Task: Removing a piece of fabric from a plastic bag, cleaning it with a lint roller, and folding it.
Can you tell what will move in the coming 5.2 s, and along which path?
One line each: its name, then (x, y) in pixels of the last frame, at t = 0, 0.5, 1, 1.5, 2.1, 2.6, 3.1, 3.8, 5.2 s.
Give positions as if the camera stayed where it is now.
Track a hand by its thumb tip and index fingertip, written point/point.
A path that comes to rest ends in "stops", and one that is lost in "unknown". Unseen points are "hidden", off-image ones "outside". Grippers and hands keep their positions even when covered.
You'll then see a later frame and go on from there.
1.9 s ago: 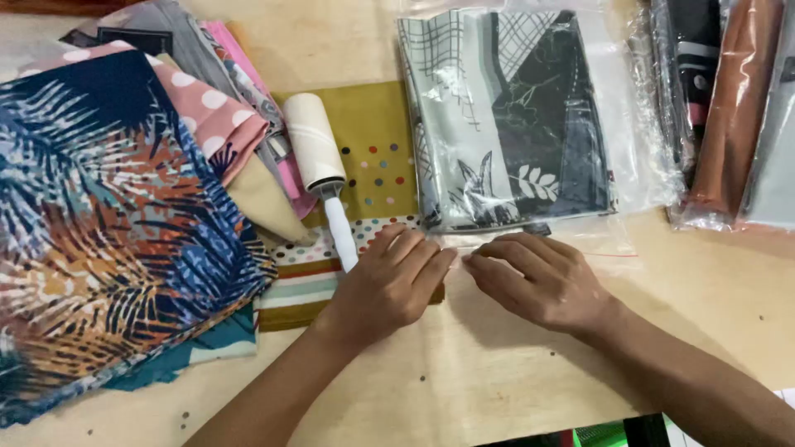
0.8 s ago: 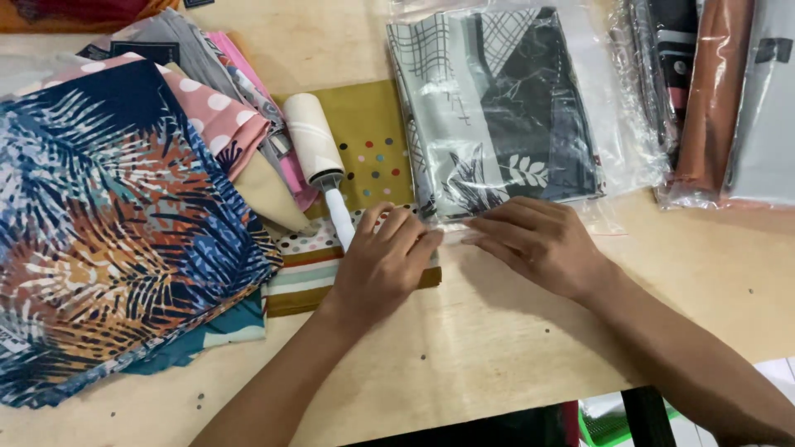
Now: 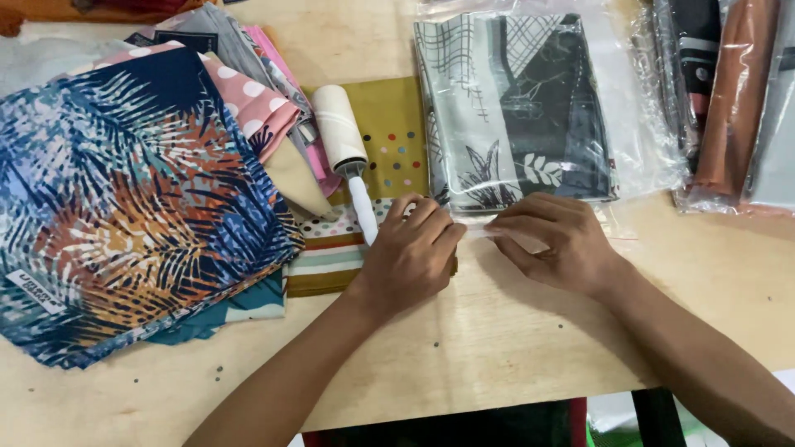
gray and black patterned fabric in clear zip bag: (514, 117) (511, 116) (508, 117) (509, 117) (500, 118) (492, 118) (493, 115) (494, 120) (474, 122)
left hand: (457, 227)/(459, 235) (450, 222)/(444, 233) (463, 231)/(453, 230) (461, 227)/(458, 230) (443, 218)/(445, 211) (446, 208)/(439, 222) (453, 228)/(458, 213) (479, 236)/(470, 192) (473, 230)/(477, 220)
right hand: (487, 230)/(487, 232) (483, 238)/(487, 220) (486, 230)/(482, 228) (482, 233)/(479, 230) (494, 224)/(493, 230) (481, 240)/(484, 219) (496, 220)/(495, 219) (499, 225)/(497, 224) (496, 231)/(495, 234)

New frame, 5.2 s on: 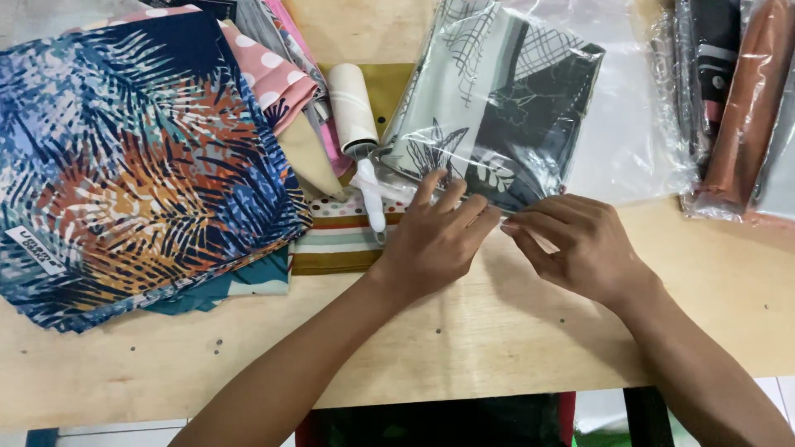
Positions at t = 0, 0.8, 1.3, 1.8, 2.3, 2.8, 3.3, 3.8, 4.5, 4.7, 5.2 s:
left hand: (484, 221)/(489, 211) (458, 191)/(465, 180) (441, 201)/(461, 209) (485, 215)/(482, 189) (486, 214)/(478, 212) (487, 218)/(486, 225) (496, 232)/(489, 205) (466, 205)/(462, 205) (476, 216)/(472, 226) (471, 210)/(469, 222) (480, 223)/(475, 230)
right hand: (507, 223)/(506, 226) (522, 220)/(526, 194) (522, 227)/(530, 191) (544, 204)/(543, 200) (517, 219)/(519, 212) (508, 232)/(511, 214) (519, 213)/(514, 213) (505, 228)/(502, 220) (500, 240)/(497, 234) (496, 262)/(491, 226) (497, 237)/(490, 238)

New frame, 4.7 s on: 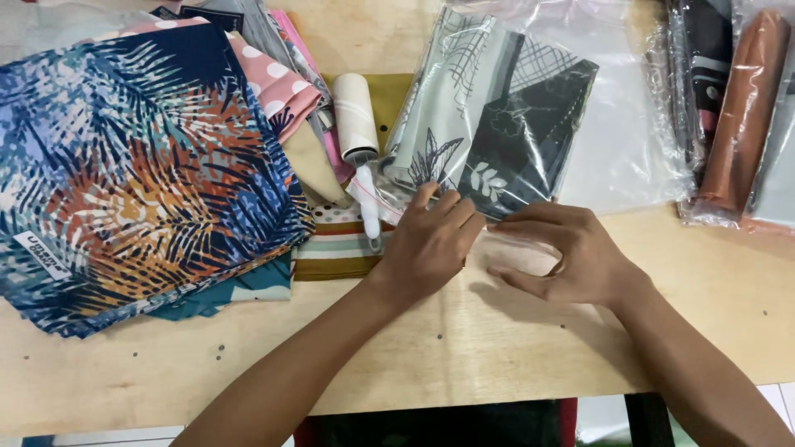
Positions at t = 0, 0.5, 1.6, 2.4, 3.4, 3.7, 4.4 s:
left hand: (471, 216)/(469, 228) (481, 229)/(475, 236) (486, 229)/(480, 229) (486, 222)/(481, 222) (474, 216)/(464, 210) (474, 211)/(455, 203) (453, 203)/(444, 205)
right hand: (496, 267)/(491, 231) (496, 242)/(490, 243) (496, 235)/(499, 228) (498, 232)/(504, 221) (524, 215)/(519, 208) (520, 219)/(508, 188) (521, 232)/(502, 181)

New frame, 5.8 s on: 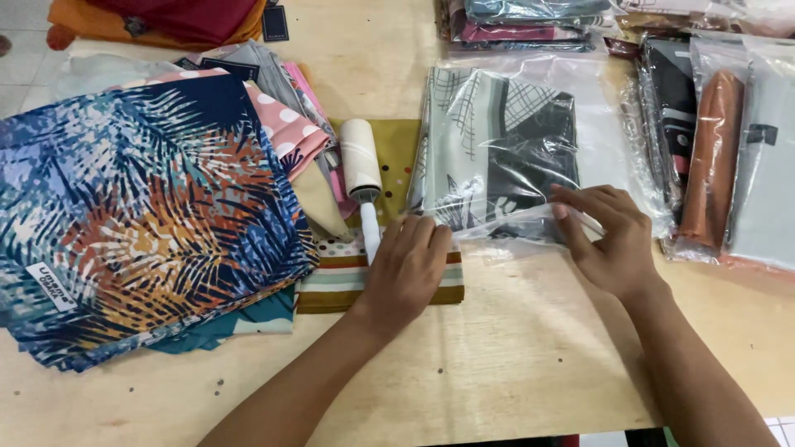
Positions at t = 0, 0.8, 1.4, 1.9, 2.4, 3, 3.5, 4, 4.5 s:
gray and black patterned fabric in clear zip bag: (499, 156) (508, 161) (514, 165) stops
left hand: (430, 230)/(436, 253) (458, 251)/(453, 261) (470, 258)/(466, 272) (480, 263)/(469, 262) (475, 264)/(472, 268) (490, 274)/(478, 273) (478, 271)/(473, 273) (483, 275)/(474, 276) (480, 274)/(477, 266)
right hand: (559, 208)/(551, 195) (589, 188)/(589, 183) (491, 277)/(491, 247) (494, 272)/(497, 265) (490, 279)/(492, 270) (497, 276)/(495, 269) (493, 279)/(492, 268) stops

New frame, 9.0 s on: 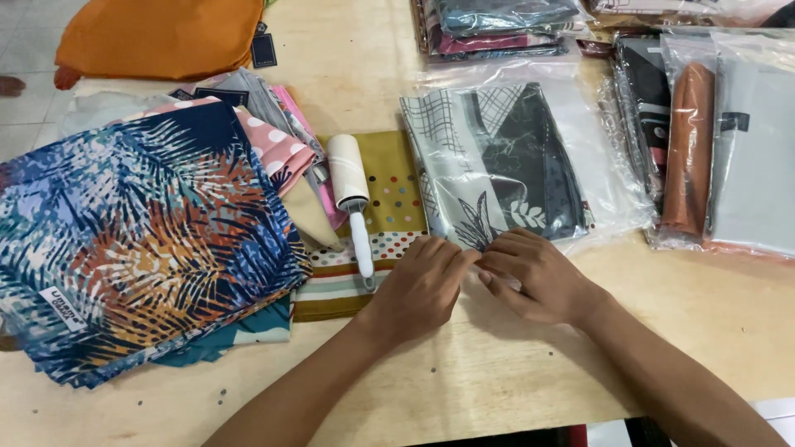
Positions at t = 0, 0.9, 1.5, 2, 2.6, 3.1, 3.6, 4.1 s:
gray and black patterned fabric in clear zip bag: (494, 166) (493, 167) (493, 167) (493, 167) (494, 168) (491, 167) (495, 171) (497, 239)
left hand: (461, 270)/(474, 258) (477, 278)/(465, 269) (474, 280)/(463, 270) (463, 279)/(463, 273) (473, 280)/(463, 275) (476, 291)/(465, 277) (477, 278)/(470, 271) (474, 279)/(477, 278)
right hand: (482, 274)/(482, 276) (473, 280)/(476, 272) (475, 279)/(476, 276) (483, 276)/(480, 280) (485, 280)/(480, 278) (478, 279)/(479, 279) (490, 269)/(488, 267) (555, 359)/(560, 330)

